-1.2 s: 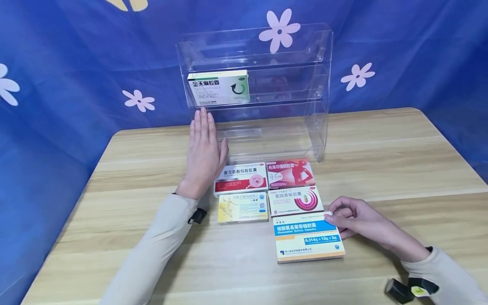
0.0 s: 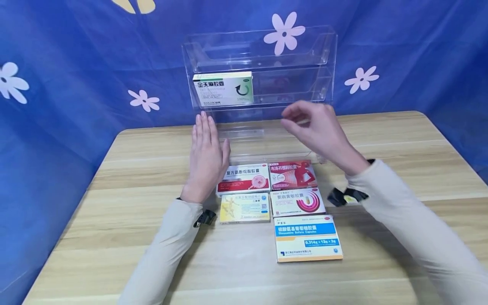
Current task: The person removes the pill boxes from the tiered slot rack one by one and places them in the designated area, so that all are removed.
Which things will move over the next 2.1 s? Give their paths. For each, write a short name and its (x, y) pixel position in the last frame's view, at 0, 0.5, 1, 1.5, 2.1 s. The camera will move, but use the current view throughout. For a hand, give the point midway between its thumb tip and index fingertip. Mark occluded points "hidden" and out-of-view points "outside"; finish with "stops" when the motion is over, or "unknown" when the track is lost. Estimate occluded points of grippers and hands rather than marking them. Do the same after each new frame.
white and green pill box: (223, 91) (223, 91) (224, 90) (226, 89) (230, 76)
right hand: (270, 120) (242, 83) (236, 79) (238, 76) (247, 68)

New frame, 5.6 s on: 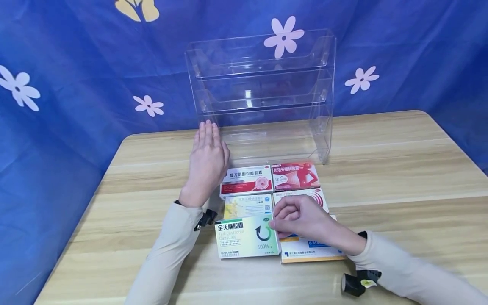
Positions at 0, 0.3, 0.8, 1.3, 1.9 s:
right hand: (259, 224) (259, 224) (263, 225) (256, 227) (243, 245)

